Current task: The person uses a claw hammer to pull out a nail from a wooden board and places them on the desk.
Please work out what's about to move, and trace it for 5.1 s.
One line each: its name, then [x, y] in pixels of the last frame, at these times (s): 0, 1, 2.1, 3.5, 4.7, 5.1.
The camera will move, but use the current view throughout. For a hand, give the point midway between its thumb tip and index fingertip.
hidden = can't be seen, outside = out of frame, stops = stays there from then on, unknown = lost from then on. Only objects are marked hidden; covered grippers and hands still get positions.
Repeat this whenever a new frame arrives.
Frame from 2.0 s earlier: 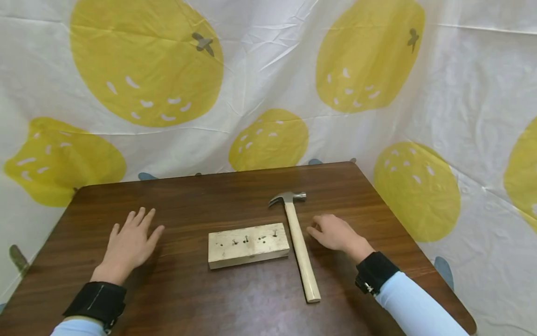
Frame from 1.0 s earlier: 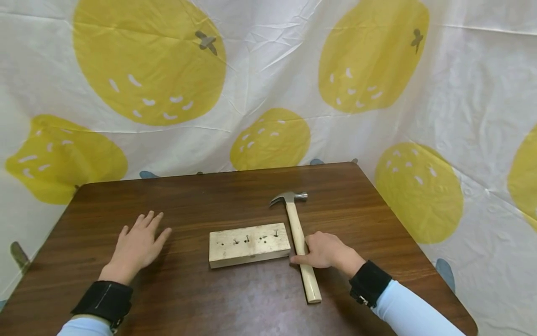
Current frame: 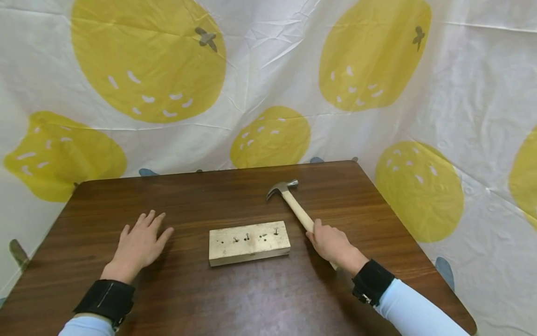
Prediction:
claw hammer with wooden handle: [305, 220] [308, 212] [311, 213] [283, 209] [260, 224] [255, 226]
right hand: [306, 228] [315, 225] [316, 222] [300, 222] [286, 234] [281, 235]

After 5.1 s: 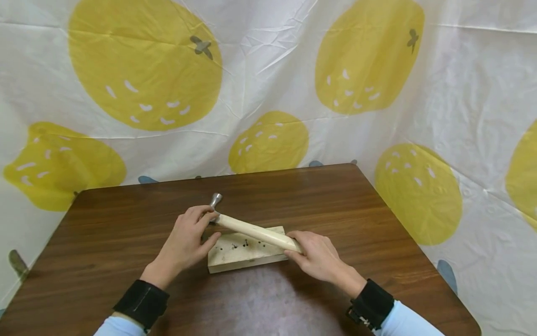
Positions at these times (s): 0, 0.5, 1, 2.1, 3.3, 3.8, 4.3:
claw hammer with wooden handle: [253, 231] [250, 233] [249, 236] [249, 229] [226, 183] [219, 184] [217, 185]
left hand: [219, 222] [222, 222] [222, 225] [219, 226] [221, 220] [226, 220] [230, 220]
right hand: [280, 239] [276, 240] [275, 241] [279, 226] [284, 210] [280, 216] [270, 226]

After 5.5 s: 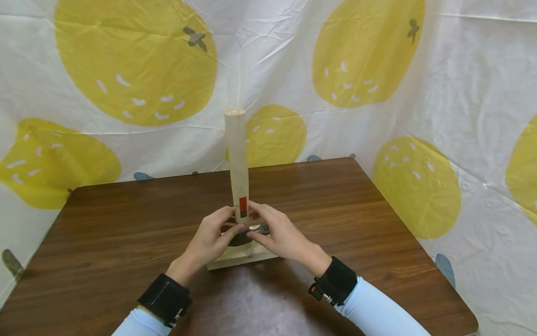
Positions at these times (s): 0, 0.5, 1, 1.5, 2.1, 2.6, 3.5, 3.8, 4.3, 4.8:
claw hammer with wooden handle: [239, 177] [243, 179] [245, 177] [251, 176] [259, 181] [277, 177] [305, 166] [301, 173] [291, 178] [286, 179]
left hand: [244, 217] [249, 218] [251, 219] [253, 216] [240, 213] [228, 231] [225, 238] stops
right hand: [244, 214] [243, 216] [245, 214] [248, 214] [255, 214] [268, 208] [287, 198] [292, 201] [288, 205] [284, 205]

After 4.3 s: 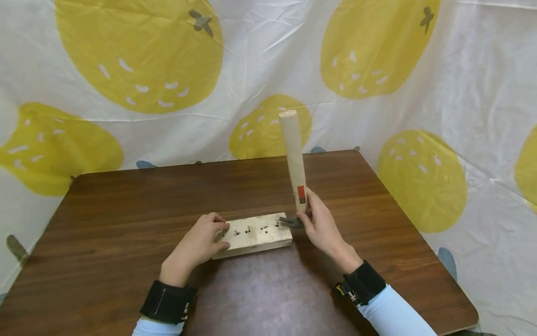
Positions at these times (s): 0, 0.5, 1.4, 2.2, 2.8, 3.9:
claw hammer with wooden handle: [296, 171] [292, 171] [315, 168] [320, 175] stops
thin metal nail: [278, 223] [278, 223] [276, 221] [268, 220] [262, 218] [256, 216]
right hand: [293, 198] [289, 198] [290, 200] [287, 199] [283, 199] [279, 197]

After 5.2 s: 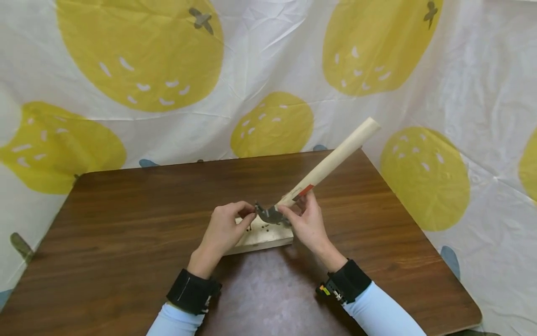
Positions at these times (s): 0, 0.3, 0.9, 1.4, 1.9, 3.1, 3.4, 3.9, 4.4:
claw hammer with wooden handle: [321, 172] [321, 171] [318, 171] [315, 171] [309, 172] [297, 172] [278, 177] [265, 178] [247, 183]
thin metal nail: [255, 211] [234, 208] [193, 223] [172, 235] [162, 237] [154, 238] [153, 238] [154, 237] [150, 243]
left hand: [252, 210] [233, 206] [192, 221] [175, 233] [165, 235] [155, 237] [156, 237] [155, 237] [208, 223]
right hand: [279, 196] [279, 196] [278, 196] [278, 197] [275, 199] [275, 204] [271, 206] [267, 205] [260, 206]

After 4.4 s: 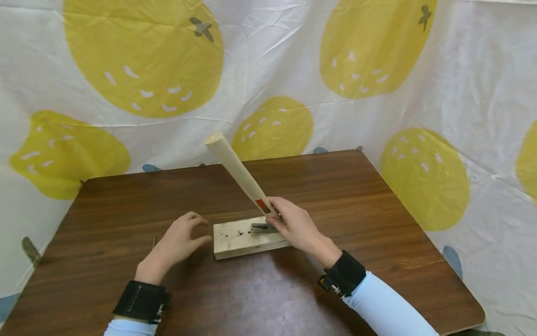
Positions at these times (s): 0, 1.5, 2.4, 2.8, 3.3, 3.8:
claw hammer with wooden handle: [248, 185] [260, 178] [280, 174] [293, 171] [300, 171] [303, 171]
left hand: [210, 225] [224, 231] [224, 231] [224, 231] [237, 224] [251, 217]
right hand: [261, 208] [257, 207] [264, 207] [269, 201] [272, 199] [274, 199]

